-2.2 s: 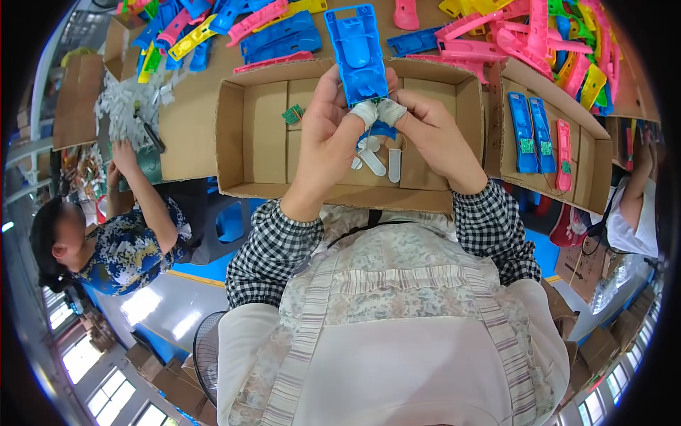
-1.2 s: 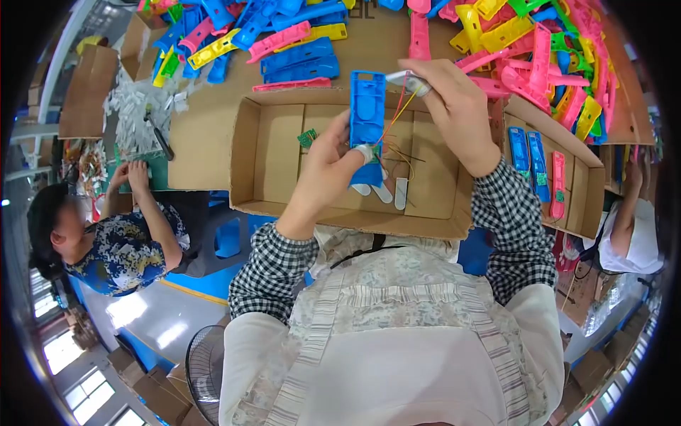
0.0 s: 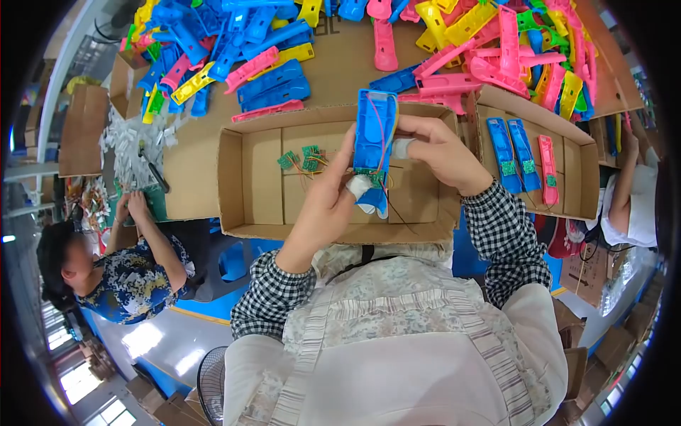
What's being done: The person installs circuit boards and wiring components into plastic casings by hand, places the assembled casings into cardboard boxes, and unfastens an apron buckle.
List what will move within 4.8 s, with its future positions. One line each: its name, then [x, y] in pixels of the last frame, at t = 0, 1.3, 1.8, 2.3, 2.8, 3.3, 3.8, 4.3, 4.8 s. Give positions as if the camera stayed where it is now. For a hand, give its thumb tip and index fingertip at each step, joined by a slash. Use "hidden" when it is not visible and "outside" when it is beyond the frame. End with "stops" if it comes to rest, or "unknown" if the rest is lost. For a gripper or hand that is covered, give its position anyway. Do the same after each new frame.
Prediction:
blue plastic casing: [373, 147] [518, 149] [537, 168] stops
pink plastic casing: [252, 68] [259, 62] [207, 117] [308, 160] [288, 152] [309, 148] [321, 143] [338, 133] [311, 111]
green circuit board with wires: [369, 177] hidden [543, 178] stops
green circuit board with wires: [344, 151] [344, 151] [355, 144] [359, 166] [372, 161] [376, 164] [341, 171] [351, 161] hidden
left hand: [362, 181]/[355, 129] [254, 72]/[241, 66] [215, 103]/[222, 98] [349, 185]/[337, 154] [358, 173]/[347, 155] [298, 148]/[317, 132] [326, 157]/[322, 122] [349, 166]/[341, 122] [316, 143]/[298, 105]
right hand: [400, 145]/[376, 128] [515, 121]/[511, 99] [369, 152]/[362, 140] [381, 169]/[369, 153] [387, 167]/[380, 153] [395, 167]/[389, 149] [361, 168]/[360, 158] [369, 168]/[365, 169] [390, 188]/[383, 180]

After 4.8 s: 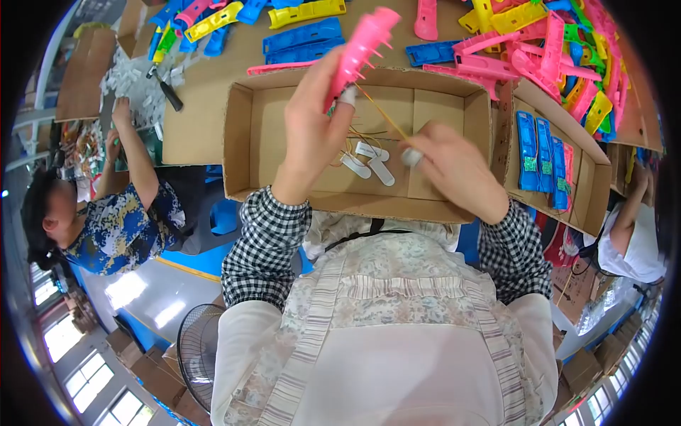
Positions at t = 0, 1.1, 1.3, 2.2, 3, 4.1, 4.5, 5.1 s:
pink plastic casing: [362, 51] [409, 118] [405, 105] [558, 169] stops
pink plastic casing: [426, 19] [426, 19] [426, 19] [426, 17] [247, 65] [333, 97] [330, 94] [351, 91]
green circuit board with wires: hidden [401, 149] [397, 140] [555, 186] stops
green circuit board with wires: [331, 111] [331, 111] [331, 111] hidden [323, 105] [397, 123] [403, 116] [367, 129]
left hand: [348, 94]/[337, 49] [401, 150]/[404, 93] [396, 139]/[387, 78] [434, 9]/[407, 3] [265, 68]/[268, 60] [380, 140]/[366, 107] [372, 117]/[346, 80] [337, 98]/[353, 71]
right hand: [418, 157]/[410, 148] [421, 78]/[418, 58] [428, 109]/[404, 79] [563, 152]/[570, 137] [332, 122]/[324, 112] [407, 135]/[411, 121] [415, 126]/[418, 114] [386, 132]/[384, 123]

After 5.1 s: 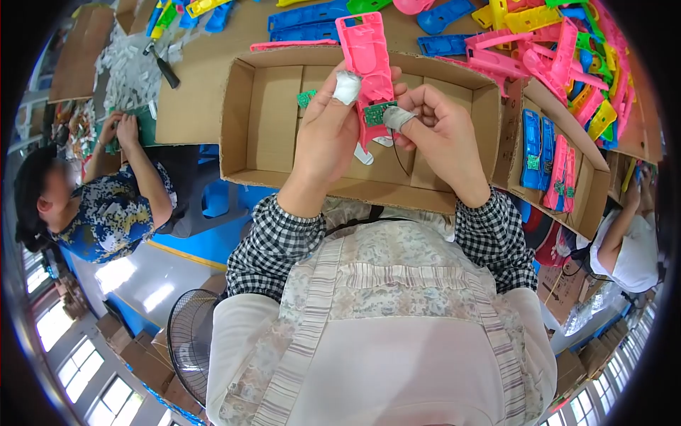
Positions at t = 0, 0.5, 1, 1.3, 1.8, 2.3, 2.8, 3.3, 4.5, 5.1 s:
pink plastic casing: [367, 75] [383, 73] [381, 34] [387, 93] [386, 89] [434, 104] [505, 103] [530, 159] stops
green plastic casing: [367, 4] [367, 4] [367, 4] [367, 4] [367, 4] [367, 4] [367, 4] outside [349, 59] [368, 71]
green circuit board with wires: [379, 114] [392, 109] [386, 121] [383, 129] [383, 122] [407, 137] [458, 132] hidden [533, 171] [533, 171]
green circuit board with wires: [336, 100] [336, 100] [336, 100] [336, 100] [336, 100] [336, 100] [336, 100] hidden [401, 94] [386, 102]
left hand: [352, 80]/[369, 54] [385, 112]/[393, 61] [349, 76]/[358, 24] [383, 123]/[385, 69] [389, 117]/[385, 59] [418, 136]/[411, 68] [461, 145]/[473, 77] outside [377, 104]/[362, 70] [349, 73]/[371, 48]
right hand: [398, 119]/[396, 110] [400, 123]/[387, 119] [427, 129]/[425, 124] [456, 68]/[446, 42] [436, 61]/[436, 32] [447, 105]/[432, 72] [498, 103]/[503, 70] [533, 122]/[530, 98] [408, 102]/[408, 93] [410, 111]/[406, 100]

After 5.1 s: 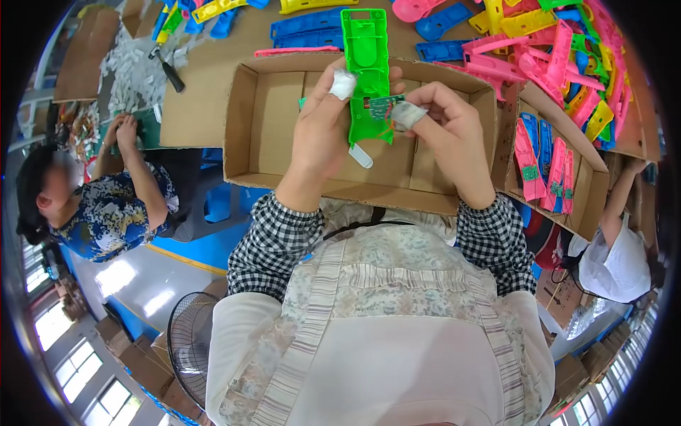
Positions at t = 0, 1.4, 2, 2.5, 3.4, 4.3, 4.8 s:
green plastic casing: [367, 75] [362, 21] [353, 92] [388, 81] [427, 118] [547, 154] [551, 160]
yellow plastic casing: [218, 7] [218, 7] [218, 7] [218, 7] [218, 7] [224, 5] [228, 20]
green circuit board with wires: [384, 105] hidden [361, 117] [379, 127] [411, 146] [507, 163] [552, 175]
left hand: [348, 76]/[370, 53] [341, 64]/[348, 14] [356, 111]/[356, 67] [379, 122]/[381, 66] [408, 148]/[404, 80] outside [218, 33]/[228, 24]
right hand: [408, 113]/[404, 103] [370, 162]/[372, 172] [440, 82]/[436, 66] [416, 65]/[406, 43] [435, 98]/[423, 73] [558, 125]/[564, 104] [313, 102]/[309, 90]

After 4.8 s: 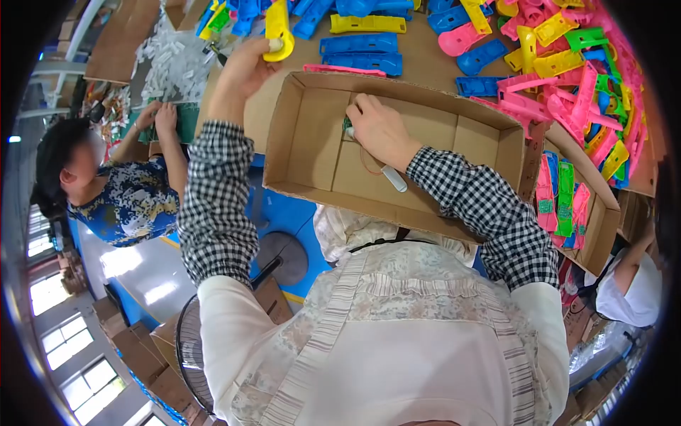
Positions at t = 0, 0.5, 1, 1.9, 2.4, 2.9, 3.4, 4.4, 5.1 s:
yellow plastic casing: [279, 29] [391, 85] [436, 123] [427, 105] [429, 104] [423, 74] [425, 129] [437, 157] [478, 169]
green circuit board with wires: [349, 122] [439, 148] [462, 140] [429, 140] [441, 134] [435, 146] [429, 158] [434, 188] [470, 196]
left hand: [270, 42]/[279, 34] [414, 151]/[408, 117] [437, 150]/[426, 117] [419, 124]/[427, 92] [434, 135]/[433, 97] [380, 95]/[413, 59] [423, 153]/[427, 102] [444, 190]/[452, 134] [464, 202]/[477, 143]
right hand: [355, 122]/[352, 110] [446, 154]/[448, 139] [458, 152]/[463, 141] [443, 149]/[441, 141] [449, 140]/[435, 132] [435, 174]/[425, 180] [467, 94]/[466, 78] [472, 114]/[468, 96] [494, 154]/[493, 126]

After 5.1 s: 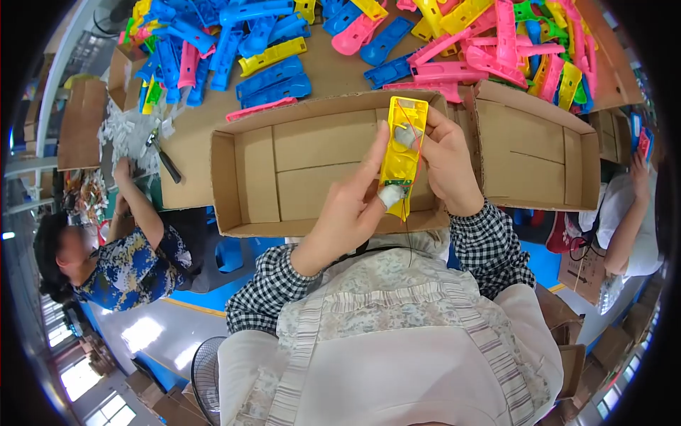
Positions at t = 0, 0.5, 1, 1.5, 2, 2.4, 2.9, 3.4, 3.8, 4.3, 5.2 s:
yellow plastic casing: [402, 154] [531, 154] stops
green circuit board with wires: [397, 185] [532, 171] [536, 163] stops
long shallow cardboard box: [332, 165] [332, 165] [332, 165] [332, 165] [320, 137] [307, 107] [311, 116] [311, 116] [311, 116] hidden hidden
left hand: [390, 193]/[380, 130] [279, 44]/[261, 36] [260, 45]/[250, 53] [284, 74]/[273, 42] [246, 154]/[231, 117] [242, 135]/[228, 111] [307, 94]/[355, 58] [473, 76]/[463, 46] [621, 154]/[607, 167] [642, 258]/[624, 271] [559, 279]/[557, 282]
right hand: [405, 133]/[396, 105] [532, 138]/[535, 120] [441, 121]/[430, 91] [431, 143]/[421, 112] [391, 196]/[383, 182] [378, 166]/[380, 154] [304, 82]/[308, 12] [535, 25]/[531, 5] [610, 159]/[630, 148] [581, 338]/[589, 336] [492, 349]/[512, 354]

